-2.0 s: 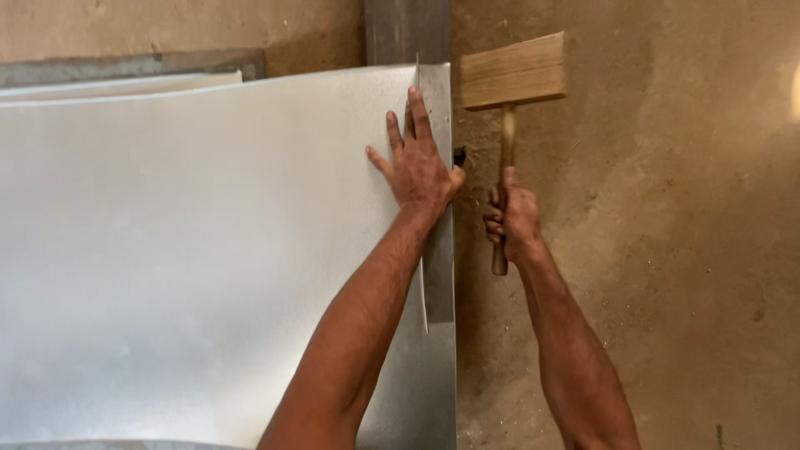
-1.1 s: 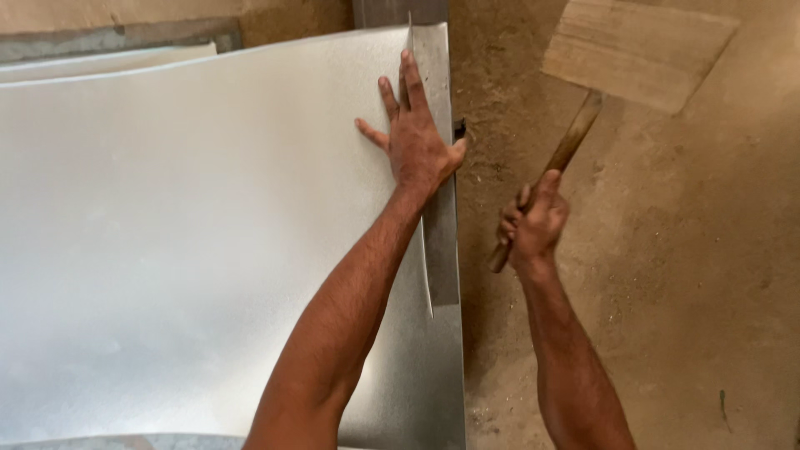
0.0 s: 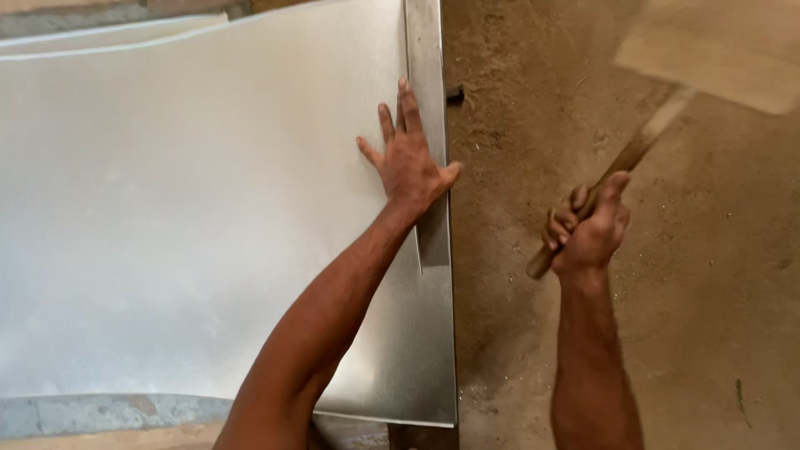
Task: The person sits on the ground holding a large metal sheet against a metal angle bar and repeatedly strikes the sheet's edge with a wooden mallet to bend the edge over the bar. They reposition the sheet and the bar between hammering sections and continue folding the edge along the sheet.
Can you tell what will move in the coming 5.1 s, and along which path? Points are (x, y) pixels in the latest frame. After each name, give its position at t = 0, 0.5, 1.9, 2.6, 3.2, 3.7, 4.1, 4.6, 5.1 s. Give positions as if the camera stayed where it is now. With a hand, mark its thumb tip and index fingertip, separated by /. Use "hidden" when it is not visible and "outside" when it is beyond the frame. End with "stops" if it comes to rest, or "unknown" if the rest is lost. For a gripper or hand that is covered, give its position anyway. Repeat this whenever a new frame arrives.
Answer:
wooden mallet: (706, 63) (499, 74) (653, 225) (602, 269) (619, 194) (648, 191) (591, 49) outside outside
metal angle bar: (430, 131) (429, 127) (434, 153) (432, 131) (429, 116) stops
large metal sheet: (210, 212) (217, 201) (238, 198) (230, 191) (222, 193) (221, 192) (208, 199) (200, 206) (194, 212)
left hand: (465, 169)/(398, 85) (454, 167)/(404, 83) (433, 132)/(409, 94) (437, 131)/(413, 91) (438, 135)/(413, 94) (439, 137)/(416, 95) (443, 141)/(413, 91) (467, 160)/(415, 90) (465, 159)/(415, 88)
right hand: (619, 180)/(573, 213) (502, 168)/(498, 204) (551, 292)/(527, 314) (553, 344)/(542, 316) (515, 265)/(549, 247) (525, 253)/(542, 227) (530, 191)/(508, 228) (515, 142)/(504, 187) (507, 106)/(504, 163)

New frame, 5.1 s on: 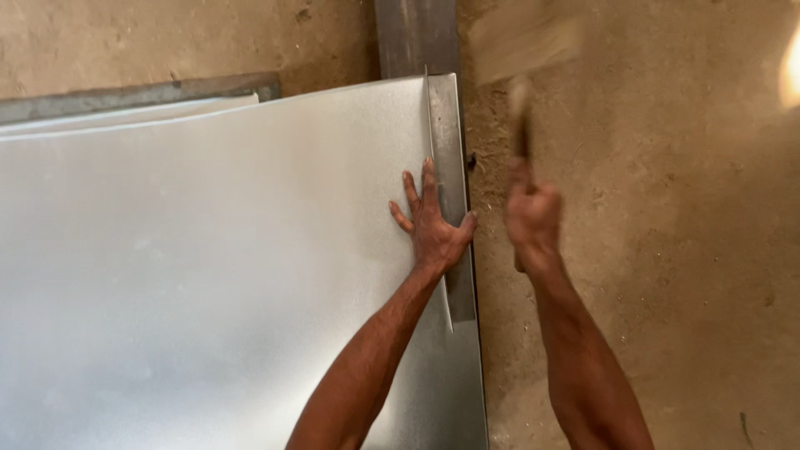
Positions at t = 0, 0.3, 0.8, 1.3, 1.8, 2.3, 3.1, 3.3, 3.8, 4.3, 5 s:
wooden mallet: (522, 53) (586, 60) (579, 403) (597, 409) stops
metal angle bar: (450, 194) (451, 196) (428, 256) (538, 426) outside stops
large metal sheet: (228, 285) (226, 292) (234, 316) (205, 291) (254, 350) (400, 258) (321, 293) (310, 323) (303, 331) (314, 335) (311, 353)
left hand: (477, 219)/(429, 160) (471, 201)/(430, 159) (416, 224)/(401, 172) (334, 444)/(339, 432) (353, 427)/(366, 417) (326, 386)/(326, 381) outside outside outside outside outside
right hand: (515, 176)/(513, 223) (575, 176)/(535, 198) outside (543, 401)/(553, 397) (502, 285)/(506, 284) (519, 378)/(526, 404) (501, 401)/(496, 379) outside/(491, 420) outside/(489, 433) stops

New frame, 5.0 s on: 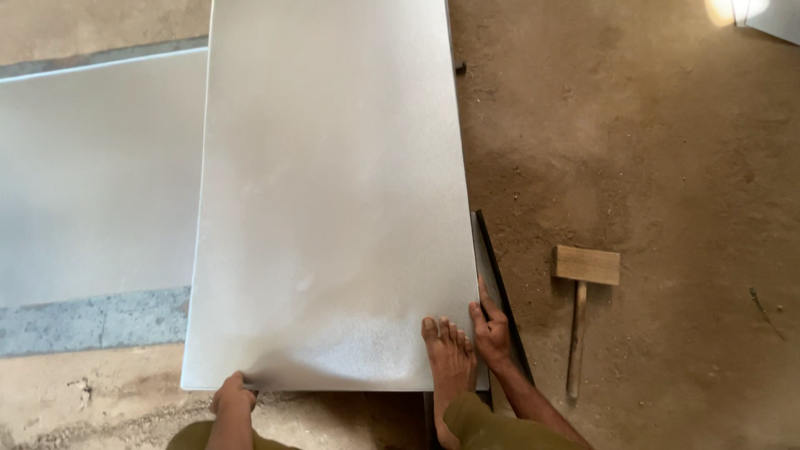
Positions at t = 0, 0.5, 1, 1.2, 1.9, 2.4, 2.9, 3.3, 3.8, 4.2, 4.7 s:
wooden mallet: (585, 271) (585, 271) (585, 271) (585, 271) (593, 278) (552, 379) (611, 387) (534, 400) (541, 409) (567, 389) (513, 178)
metal angle bar: (495, 294) (495, 294) (500, 296) (513, 245) (465, 249) (469, 281) (473, 292) (472, 287) (470, 290) (467, 274) (467, 273)
large metal sheet: (331, 190) (338, 178) (341, 229) stops
left hand: (261, 378)/(245, 375) (259, 372)/(239, 368) (432, 245)/(431, 229) (477, 216)/(452, 185) (460, 255)/(444, 208) (497, 304)/(479, 252) (483, 305)/(491, 256) (484, 312)/(491, 259) (481, 308)/(488, 256) (497, 298)/(476, 243) (478, 251)/(443, 195)
right hand: (472, 302)/(480, 276) (469, 301)/(479, 277) (525, 335)/(536, 342) (529, 302)/(535, 302) (564, 344)/(587, 339) outside (404, 376)/(415, 361) (390, 367)/(396, 346) (404, 378)/(397, 364) (502, 422)/(509, 415) (519, 251)/(509, 275)

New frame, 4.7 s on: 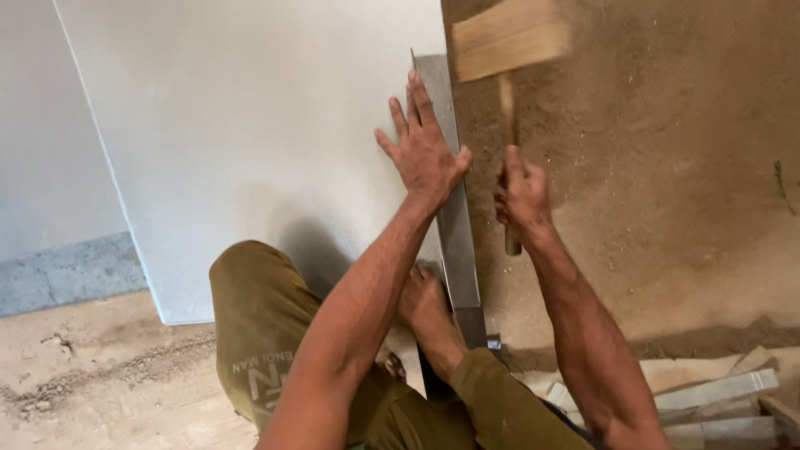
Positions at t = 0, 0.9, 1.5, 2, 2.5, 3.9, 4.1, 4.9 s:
wooden mallet: (509, 48) (618, 52) (628, 149) (627, 213) (519, 233) (515, 309) (543, 305) (504, 168)
metal angle bar: (450, 185) (450, 177) (442, 176) (448, 191) (447, 198) (446, 207) (448, 207) (447, 185)
left hand: (463, 153)/(413, 84) (494, 187)/(419, 118) (461, 185)/(417, 139) (435, 175)/(420, 142) (455, 142)/(433, 100) (457, 140)/(435, 119) (461, 138)/(427, 104) (420, 110)/(384, 82)
right hand: (514, 153)/(500, 183) (556, 163)/(531, 193) (538, 235)/(521, 260) (538, 287)/(525, 307) (538, 320)/(527, 341) (386, 293)/(379, 282) (392, 294)/(386, 283) (519, 271)/(513, 290)

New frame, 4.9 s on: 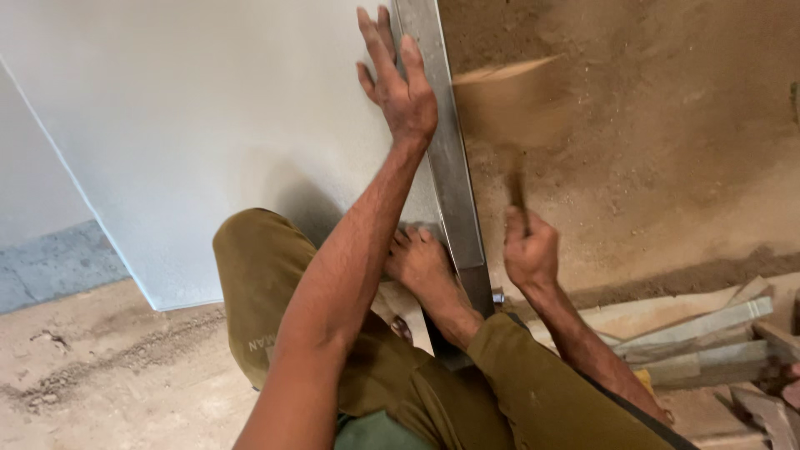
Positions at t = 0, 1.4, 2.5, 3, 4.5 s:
wooden mallet: (508, 110) (460, 35) outside outside outside
metal angle bar: (444, 135) (423, 127) outside stops
left hand: (407, 47)/(361, 15) (433, 182)/(401, 128) outside outside outside
right hand: (528, 223)/(520, 243) (503, 136)/(489, 173) outside outside outside

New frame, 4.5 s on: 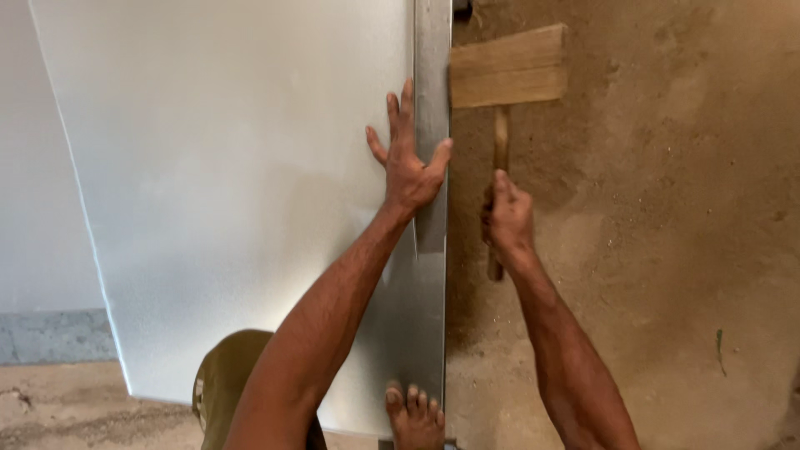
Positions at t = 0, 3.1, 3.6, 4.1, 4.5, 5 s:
wooden mallet: (506, 79) (662, 245) (670, 137) (665, 64) outside outside
right hand: (519, 172)/(505, 204) (536, 279)/(510, 293) (521, 217)/(502, 240) (524, 170)/(503, 199) (518, 118)/(504, 161) (540, 92)/(517, 135)

